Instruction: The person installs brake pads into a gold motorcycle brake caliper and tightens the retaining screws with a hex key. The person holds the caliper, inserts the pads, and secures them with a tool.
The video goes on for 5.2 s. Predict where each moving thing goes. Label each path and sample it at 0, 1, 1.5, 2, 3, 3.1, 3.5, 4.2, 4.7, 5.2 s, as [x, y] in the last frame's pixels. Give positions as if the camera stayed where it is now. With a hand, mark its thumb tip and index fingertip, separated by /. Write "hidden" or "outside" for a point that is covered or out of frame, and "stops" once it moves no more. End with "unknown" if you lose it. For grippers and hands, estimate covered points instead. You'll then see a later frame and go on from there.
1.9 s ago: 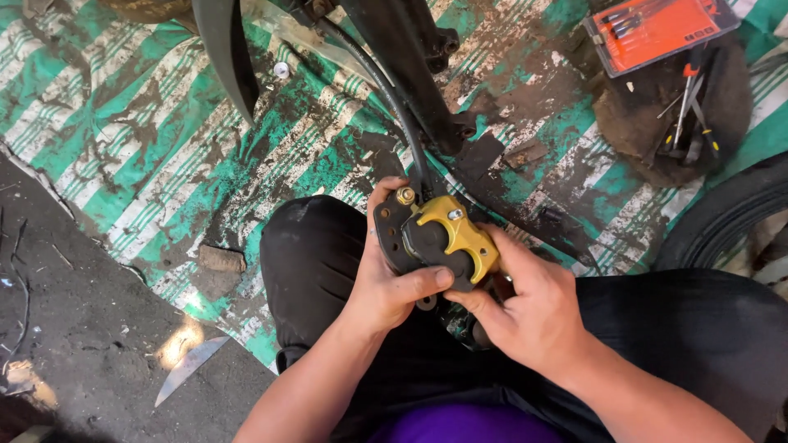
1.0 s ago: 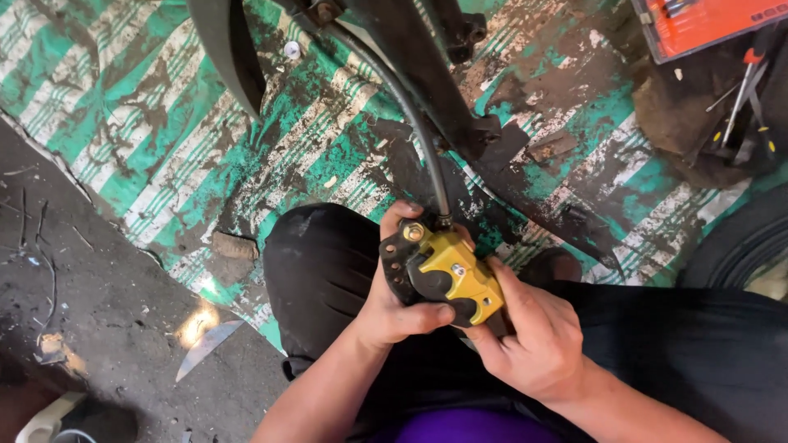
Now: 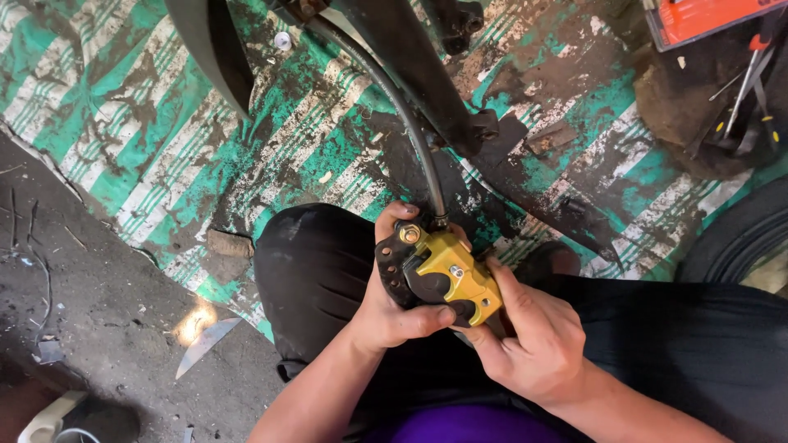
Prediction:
gold brake caliper: [441, 273] [437, 269] [439, 267] [439, 264] [446, 260] [445, 256] [445, 249] [472, 221] [463, 220] [470, 216]
silver retaining screw: [456, 271] [451, 266] [456, 265] [459, 260] [472, 250] [472, 248] [475, 235] [489, 176] [482, 177] [471, 168]
silver retaining screw: hidden hidden hidden hidden [504, 283] [496, 279] [496, 263] [528, 218] [517, 218] [510, 202]
left hand: [444, 318]/[411, 212] [444, 313]/[408, 207] [447, 312]/[411, 208] [452, 307]/[411, 206] [458, 300]/[417, 206] [460, 300]/[417, 206] [461, 286]/[421, 195] [470, 245]/[443, 180] [461, 243]/[446, 166] [457, 220]/[479, 184]
right hand: [462, 316]/[497, 264] [462, 312]/[494, 259] [459, 307]/[495, 256] [458, 312]/[495, 249] [499, 295]/[517, 285] [492, 296]/[502, 282] [508, 273]/[501, 259] [500, 280]/[532, 208] [489, 279]/[525, 214] [503, 272]/[535, 197]

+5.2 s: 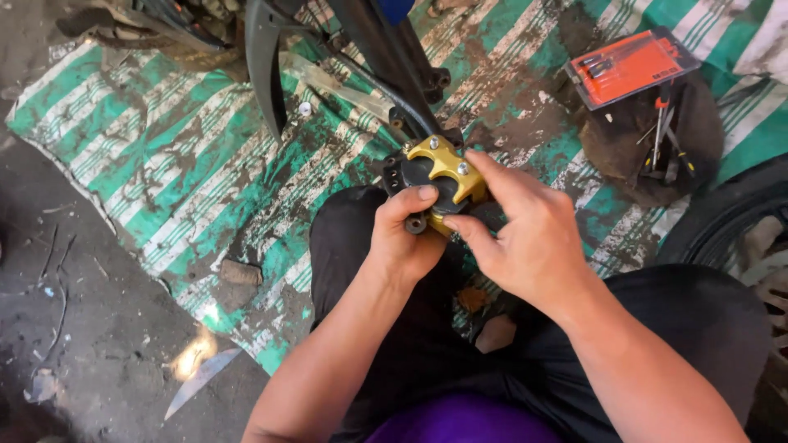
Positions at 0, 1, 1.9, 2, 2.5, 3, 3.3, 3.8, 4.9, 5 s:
gold brake caliper: [435, 181] [462, 163] [465, 166] [471, 163] [486, 124] [457, 148] [445, 173] [444, 209] [423, 255] [424, 256]
silver retaining screw: [433, 143] hidden hidden hidden [477, 72] [454, 96] [443, 124] [447, 174] [449, 237] [450, 237]
silver retaining screw: [463, 169] hidden hidden hidden [519, 80] [491, 110] [477, 148] [478, 209] [458, 262] [459, 262]
left hand: [427, 191]/[444, 167] [483, 130]/[483, 118] [472, 141]/[519, 94] [473, 122]/[508, 75] [482, 139]/[482, 98] [460, 166]/[444, 142] [444, 199]/[423, 189] [434, 240]/[427, 241] [428, 273]/[408, 213] [428, 273]/[409, 213]
right hand: [458, 217]/[474, 150] [469, 193]/[485, 127] [474, 204]/[489, 142] [483, 196]/[502, 135] [521, 125]/[510, 103] [486, 155]/[484, 148] [491, 174]/[468, 173] [489, 187]/[473, 197] [461, 237]/[440, 237] [461, 236]/[444, 238]

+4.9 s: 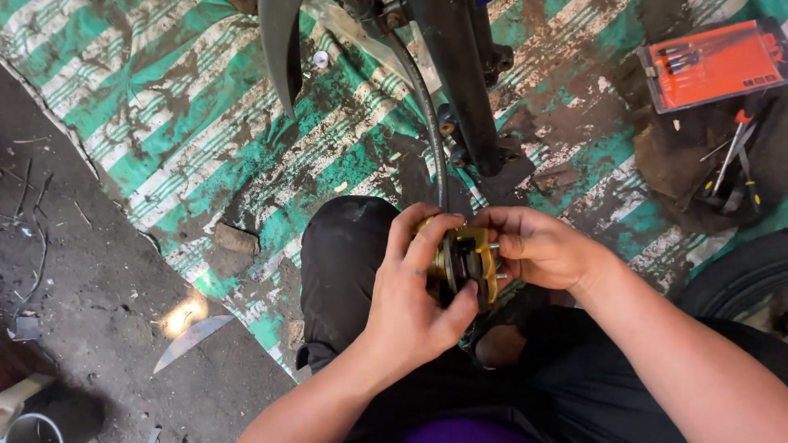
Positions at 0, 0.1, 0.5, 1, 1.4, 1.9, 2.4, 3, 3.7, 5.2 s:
gold brake caliper: [462, 262] [462, 263] [459, 270] [453, 279] [463, 278] [468, 279] [457, 263] [444, 288] [415, 290] [411, 289]
silver retaining screw: [494, 246] [494, 246] [495, 254] [495, 266] hidden hidden hidden [483, 282] [458, 289] [456, 291]
left hand: [470, 289]/[458, 221] [470, 288]/[457, 221] [467, 295]/[458, 225] [470, 307]/[429, 232] [482, 312]/[439, 230] [486, 313]/[445, 235] [466, 294]/[416, 205] [443, 318]/[433, 230] [416, 326]/[384, 246] [413, 326]/[377, 271]
right hand: [504, 245]/[474, 237] [504, 244]/[479, 239] [508, 252]/[482, 242] [508, 277]/[473, 250] [502, 307]/[476, 238] [505, 307]/[481, 238] [481, 300]/[488, 230] [446, 332]/[477, 260] [424, 332]/[455, 266] [466, 309]/[465, 284]

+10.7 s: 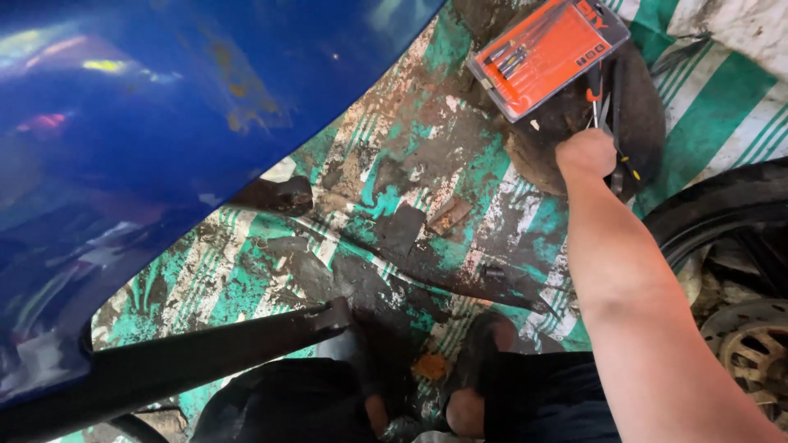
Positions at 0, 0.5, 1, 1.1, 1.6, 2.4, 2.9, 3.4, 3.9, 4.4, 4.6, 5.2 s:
silver hex key: hidden [609, 116] [525, 220] [531, 271] [465, 360] outside outside outside outside outside outside outside
right hand: [577, 144]/[582, 149] [623, 122]/[624, 129] [613, 228]/[597, 235] [607, 252]/[586, 258] [481, 313]/[481, 309] outside outside outside outside outside outside outside

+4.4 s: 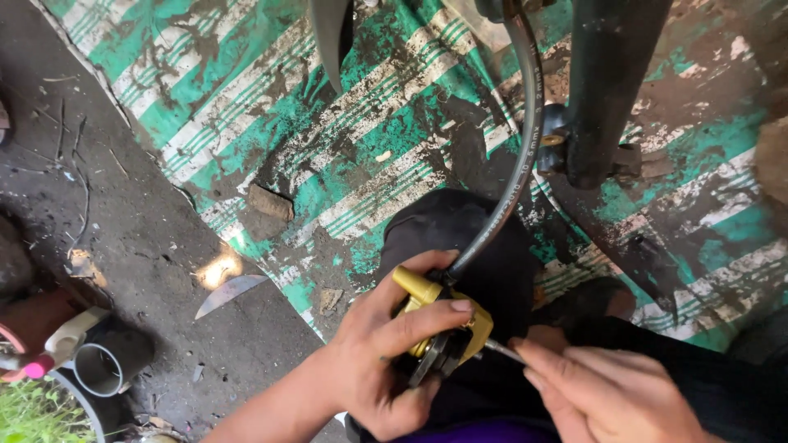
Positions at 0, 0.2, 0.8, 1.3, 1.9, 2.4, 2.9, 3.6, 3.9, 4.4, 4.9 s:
gold brake caliper: [443, 327] [440, 324] [446, 308] [447, 305] [448, 308] [446, 309] [453, 301] [455, 310] [469, 320] [456, 326] [453, 321]
silver hex key: [505, 352] [509, 352] [507, 343] [508, 340] [505, 345] [510, 352] [536, 358] [512, 358] [516, 340] [512, 340] [509, 343]
silver retaining screw: [490, 343] [492, 341] [488, 328] [490, 326] [492, 331] [489, 333] [495, 323] [500, 330] [508, 338] [493, 324] [496, 316]
silver retaining screw: [474, 351] [475, 349] [480, 343] [482, 339] hidden hidden [484, 344] [487, 363] [488, 345] [473, 360] [476, 337]
left hand: [428, 382]/[464, 312] [430, 375]/[419, 301] [424, 356]/[424, 283] [428, 355]/[438, 301] [434, 354]/[441, 307] [432, 357]/[439, 311] [437, 343]/[441, 293] [441, 345]/[438, 296] [476, 349]/[466, 288] [436, 359]/[479, 331] [400, 327]/[486, 313]
right hand: [539, 377]/[528, 347] [533, 369]/[532, 346] [539, 374]/[531, 339] [537, 367]/[531, 337] [531, 378]/[516, 345] [533, 379]/[494, 375] [560, 385]/[515, 364] [539, 382]/[531, 361] [544, 367]/[533, 342] [529, 360]/[518, 336] [527, 364]/[517, 341]

